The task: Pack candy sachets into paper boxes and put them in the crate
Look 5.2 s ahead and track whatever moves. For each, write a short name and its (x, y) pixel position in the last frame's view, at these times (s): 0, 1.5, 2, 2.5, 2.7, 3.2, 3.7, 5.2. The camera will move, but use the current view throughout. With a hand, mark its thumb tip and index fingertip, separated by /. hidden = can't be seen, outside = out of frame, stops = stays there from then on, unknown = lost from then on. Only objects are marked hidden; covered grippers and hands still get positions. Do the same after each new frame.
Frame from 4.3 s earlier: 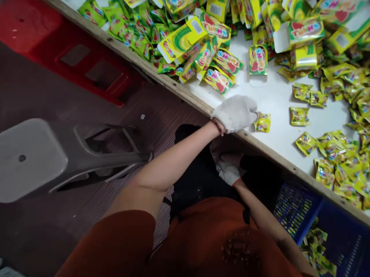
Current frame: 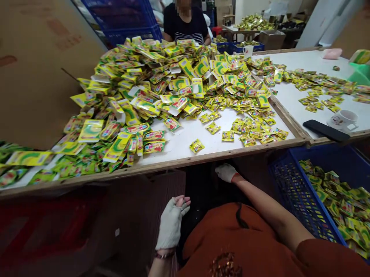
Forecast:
yellow-green paper candy box: (172, 123) (191, 138) (202, 141) (202, 143) (200, 142) (198, 140) (213, 134) (210, 129)
yellow-green paper candy box: (153, 135) (153, 135) (153, 135) (153, 135) (153, 135) (153, 135) (152, 137) (189, 143)
left hand: (183, 198)/(182, 198) (184, 138)/(180, 123) (198, 139)/(194, 133) (198, 135)/(199, 129) (198, 135)/(200, 137) (195, 138)/(200, 142) (177, 140)/(184, 136) (188, 136)/(189, 138)
right hand: (217, 177)/(217, 173) (193, 128)/(194, 131) (204, 135)/(210, 131) (206, 132)/(205, 129) (205, 135)/(203, 136) (206, 138)/(200, 138) (218, 124)/(217, 126) (195, 135)/(194, 138)

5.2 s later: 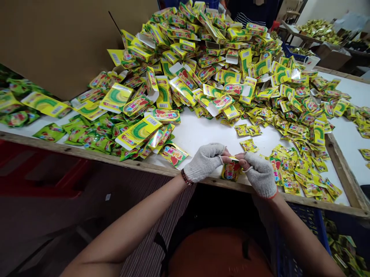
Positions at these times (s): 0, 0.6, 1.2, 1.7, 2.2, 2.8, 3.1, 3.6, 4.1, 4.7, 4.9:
yellow-green paper candy box: (231, 169) (232, 172) (233, 175) (281, 155) (276, 145) stops
yellow-green paper candy box: (174, 154) (174, 154) (174, 154) (175, 160) (225, 167) (227, 169) (226, 169) (226, 170) (228, 173) (279, 164) (285, 164)
yellow-green paper candy box: (164, 136) (164, 136) (164, 136) (164, 136) (164, 136) (164, 136) (164, 136) (164, 136) (164, 136) (190, 149) (224, 156)
left hand: (231, 157)/(229, 159) (230, 164)/(229, 168) (224, 176)/(227, 176) (175, 158)/(182, 155) (226, 164)/(221, 148) (223, 165)/(226, 160) (225, 161)/(224, 150) (227, 160)/(227, 162) (222, 174)/(225, 168) (192, 150)/(195, 147) (222, 152)/(225, 145)
right hand: (240, 160)/(235, 161) (244, 170)/(233, 166) (243, 180)/(230, 171) (288, 154)/(288, 146) (233, 166)/(237, 158) (237, 163)/(233, 162) (235, 161)/(235, 154) (233, 162)/(229, 163) (240, 173)/(227, 168) (272, 159)/(271, 150) (236, 165)/(239, 156)

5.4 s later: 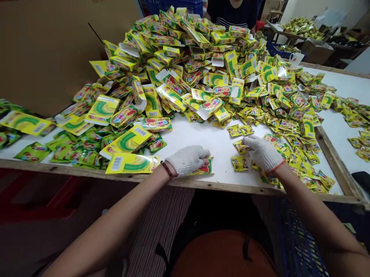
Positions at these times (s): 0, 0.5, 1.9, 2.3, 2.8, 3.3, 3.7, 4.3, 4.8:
yellow-green paper candy box: (202, 165) (209, 164) (193, 162) (193, 162) (193, 162) (203, 164) (211, 164) (217, 162) (219, 163)
bunch of candy sachets: (241, 146) (245, 143) (221, 174) (228, 161) (226, 163) (231, 158) (231, 156) (230, 160) (232, 160)
green candy sachet: (157, 144) (157, 144) hidden (212, 146) (223, 163) hidden hidden hidden hidden
left hand: (210, 160)/(210, 159) (219, 148)/(219, 148) unknown
right hand: (248, 150)/(241, 148) (249, 146)/(244, 145) (226, 174)/(223, 175) (229, 159)/(228, 158) (228, 159)/(231, 164) (228, 158)/(230, 158) (228, 154)/(230, 156) (231, 162)/(229, 164) (236, 163)/(232, 166)

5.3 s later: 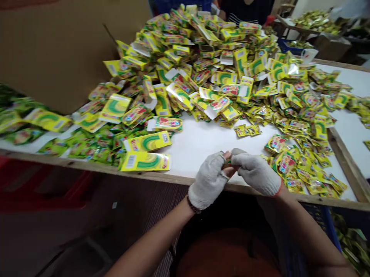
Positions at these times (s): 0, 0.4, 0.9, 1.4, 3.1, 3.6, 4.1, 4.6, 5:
yellow-green paper candy box: (227, 162) (229, 170) (228, 171) (228, 172) (297, 172) stops
yellow-green paper candy box: (219, 105) (219, 105) (219, 105) (219, 105) (219, 105) (219, 105) (219, 116) (230, 141) (230, 141)
bunch of candy sachets: hidden (242, 130) (242, 130) (242, 130) (230, 163) (228, 163) (233, 159) (232, 160) (232, 168)
yellow candy sachet: hidden hidden hidden hidden hidden (211, 140) (214, 147) stops
left hand: (228, 167)/(229, 153) (223, 163)/(223, 159) (227, 161)/(226, 157) (226, 163)/(226, 165) (195, 115)/(194, 116) (209, 121)/(204, 126) (205, 120)/(206, 123) (228, 154)/(225, 162) (230, 161)/(228, 166)
right hand: (234, 167)/(234, 176) (237, 164)/(238, 159) (235, 161)/(234, 156) (234, 164)/(229, 166) (231, 165)/(227, 161) (230, 165)/(225, 164) (233, 161)/(232, 161) (233, 156)/(231, 155) (232, 168)/(230, 160)

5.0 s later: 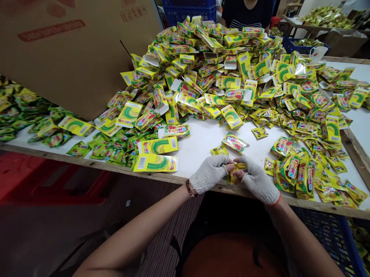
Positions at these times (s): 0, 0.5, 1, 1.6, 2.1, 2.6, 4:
yellow-green paper candy box: (234, 143) (243, 148) (236, 168) (235, 166) (237, 165) (231, 173) (232, 175)
bunch of candy sachets: (237, 171) (269, 160) (253, 170) (248, 167) (244, 167) hidden hidden
left hand: (234, 164)/(232, 169) (240, 154)/(241, 144) (232, 175)/(236, 159) (233, 172)/(238, 155) (234, 171)/(239, 150) (229, 168)/(226, 156) (229, 179)/(231, 177)
right hand: (236, 170)/(235, 163) (269, 157)/(273, 156) (252, 167)/(255, 171) (249, 167)/(244, 165) (241, 170)/(236, 171) (244, 164)/(242, 159) (238, 179)/(231, 174)

